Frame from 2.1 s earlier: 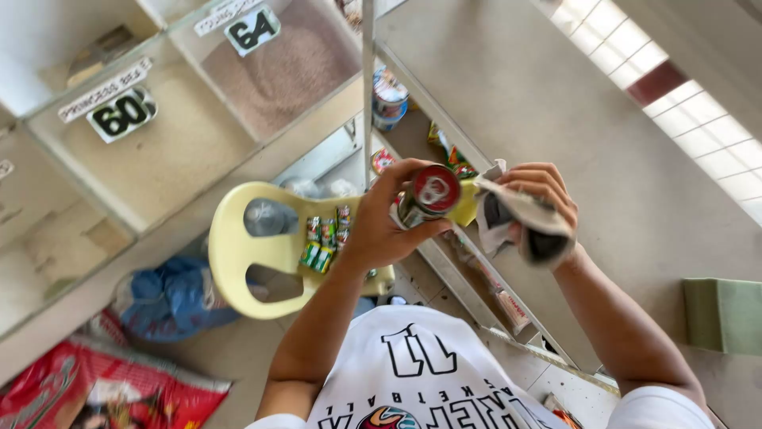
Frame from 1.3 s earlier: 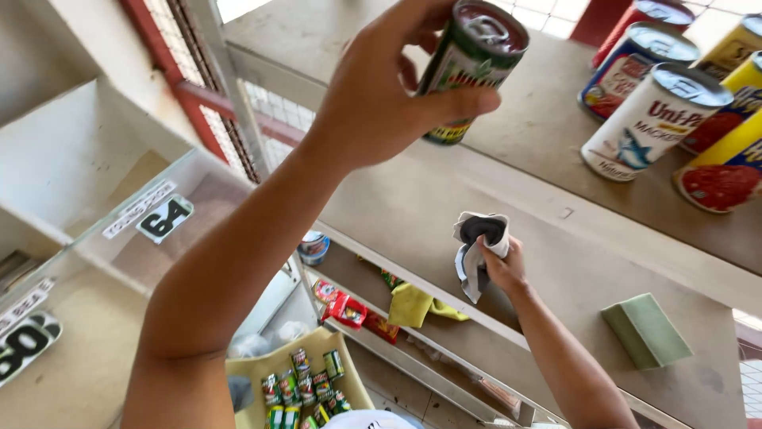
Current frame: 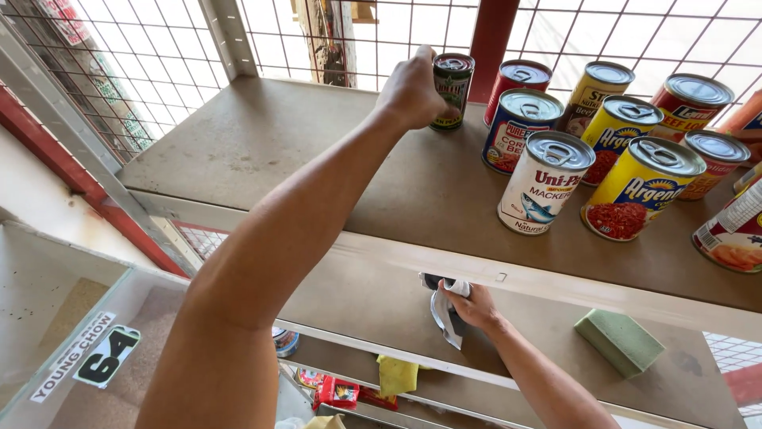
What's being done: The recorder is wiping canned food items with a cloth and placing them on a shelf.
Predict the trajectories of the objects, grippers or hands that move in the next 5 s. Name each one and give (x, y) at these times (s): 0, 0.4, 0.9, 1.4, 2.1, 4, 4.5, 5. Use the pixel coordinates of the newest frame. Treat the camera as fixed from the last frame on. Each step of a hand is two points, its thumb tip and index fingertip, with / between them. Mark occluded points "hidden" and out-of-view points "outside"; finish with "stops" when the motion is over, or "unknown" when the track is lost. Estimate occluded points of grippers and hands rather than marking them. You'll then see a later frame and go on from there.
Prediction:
white and grey cloth: (445, 304) (446, 306) (447, 305) (448, 305) (449, 302) hidden hidden (456, 287)
left hand: (458, 117)/(436, 65) (459, 120)/(433, 58) (457, 113)/(434, 48) (448, 115)/(428, 51) (452, 111)/(430, 51) outside outside outside
right hand: (444, 288)/(448, 295) (443, 287)/(448, 291) (444, 287)/(445, 277) (445, 285)/(448, 287) (446, 280)/(449, 287) unknown

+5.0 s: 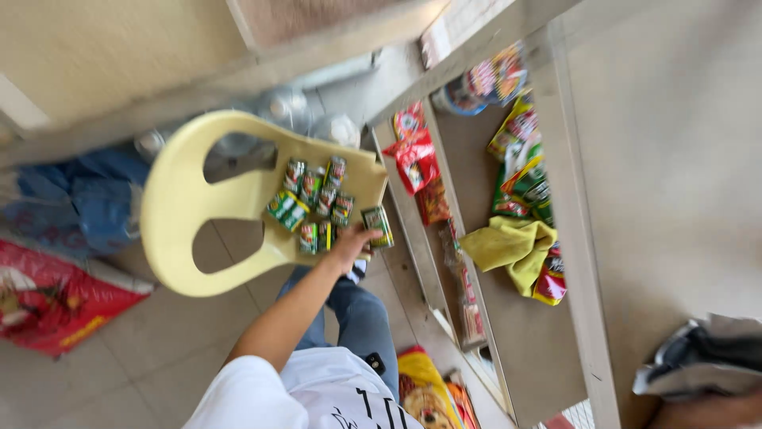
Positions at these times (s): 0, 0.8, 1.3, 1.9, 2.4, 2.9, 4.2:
green peas can: (377, 226) outside outside outside outside outside outside
white and grey cloth: (697, 360) outside outside outside outside outside outside
left hand: (383, 233)/(380, 230) (399, 387)/(457, 409) outside outside outside outside outside

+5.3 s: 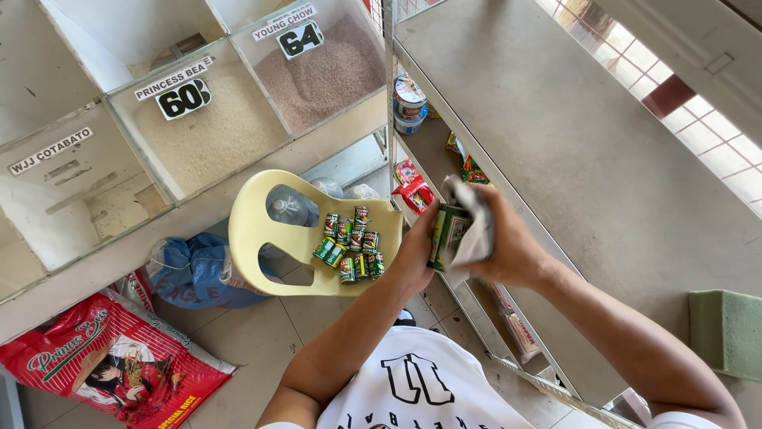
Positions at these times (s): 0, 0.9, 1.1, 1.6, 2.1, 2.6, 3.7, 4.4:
green peas can: (450, 237) (439, 233) (440, 231) (439, 227) (443, 235) (442, 224) (438, 213) (447, 219)
white and grey cloth: (472, 226) (461, 230) (467, 222) (459, 225) (478, 221) (453, 224) (454, 217) (480, 197)
left hand: (432, 197)/(457, 212) (426, 197)/(451, 207) (422, 194)/(450, 209) (426, 194)/(449, 203) (428, 192)/(455, 208) (430, 192)/(449, 201) (413, 179)/(448, 193) (425, 174)/(451, 195)
right hand: (454, 264)/(465, 194) (452, 266)/(460, 190) (456, 254)/(472, 190) (453, 256)/(465, 184) (466, 241)/(471, 184) (454, 250)/(461, 184) (441, 243)/(456, 177) (451, 216)/(480, 161)

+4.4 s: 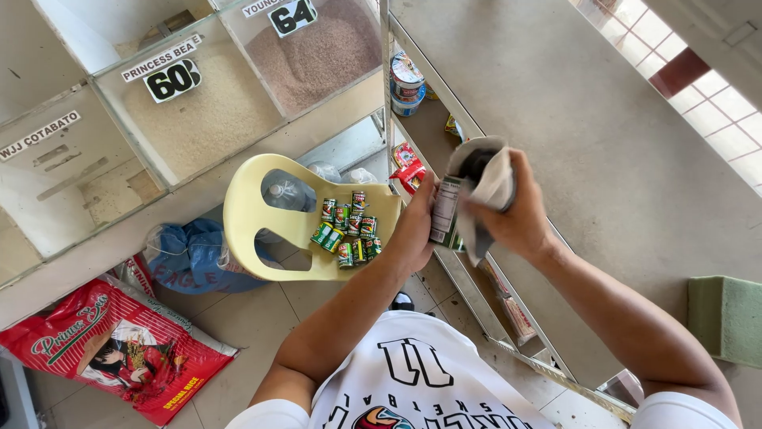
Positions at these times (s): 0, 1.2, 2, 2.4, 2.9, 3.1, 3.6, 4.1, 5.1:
green peas can: (449, 213) (455, 232) (434, 205) (438, 204) (438, 200) (445, 208) (442, 206) (435, 212) (446, 208)
white and grey cloth: (483, 191) (493, 189) (464, 223) (466, 234) (481, 232) (470, 238) (460, 253) (477, 248) (458, 237)
left hand: (426, 166)/(453, 188) (465, 223)/(466, 198) (448, 229)/(444, 173) (447, 229)/(449, 176) (450, 222)/(448, 171) (449, 230)/(458, 177) (460, 240)/(455, 184) (443, 243)/(448, 186) (449, 241)/(458, 183)
right hand: (452, 210)/(483, 152) (466, 192)/(484, 165) (466, 260)/(449, 201) (461, 261)/(453, 205) (465, 265)/(462, 200) (457, 269)/(455, 208) (462, 261)/(441, 226) (474, 250)/(454, 222) (458, 250)/(448, 210)

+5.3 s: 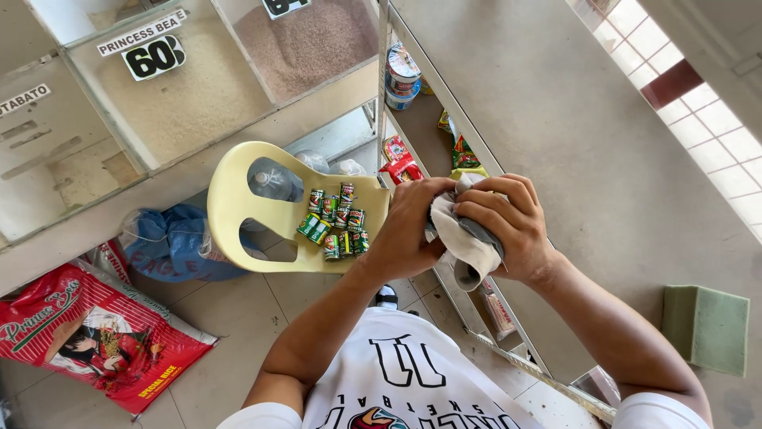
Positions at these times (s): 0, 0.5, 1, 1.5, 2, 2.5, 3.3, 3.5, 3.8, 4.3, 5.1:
green peas can: (443, 212) (434, 184) (383, 87) (421, 42) outside outside outside outside outside outside outside
white and grey cloth: (466, 236) (473, 220) (611, 225) (641, 254) (611, 257) (601, 254) (601, 251) (601, 251) (600, 254) (603, 255) (607, 254)
left hand: (445, 238)/(460, 185) (445, 217)/(453, 153) (368, 58)/(399, 60) (416, 16)/(449, 5) outside outside outside outside outside outside outside
right hand: (459, 250)/(451, 206) (474, 232)/(463, 197) (622, 223)/(632, 219) (672, 253)/(667, 252) (641, 250)/(623, 255) (631, 251)/(612, 254) (633, 247)/(614, 251) stops

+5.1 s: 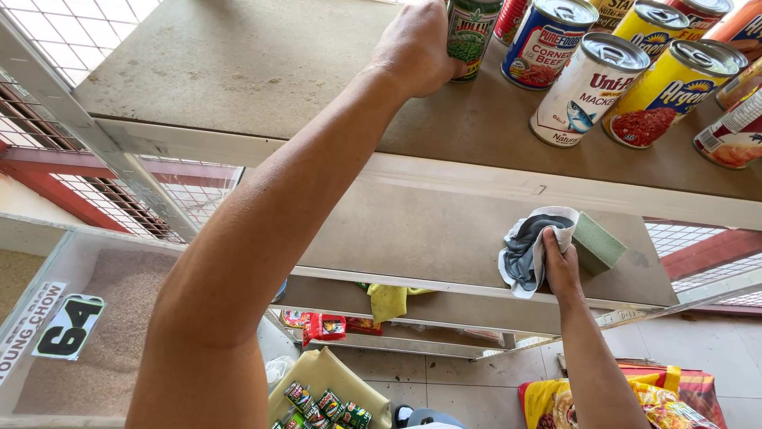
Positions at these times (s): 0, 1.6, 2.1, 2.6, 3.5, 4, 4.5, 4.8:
light green and red sardine can: hidden outside (301, 413) outside outside outside outside outside
white and grey cloth: (535, 248) hidden hidden (439, 185) (426, 405) (419, 382) outside (415, 417)
left hand: (465, 72)/(449, 29) outside (310, 410)/(310, 417) outside/(280, 423) outside/(387, 417) outside/(403, 414) outside/(387, 416) outside/(391, 423)

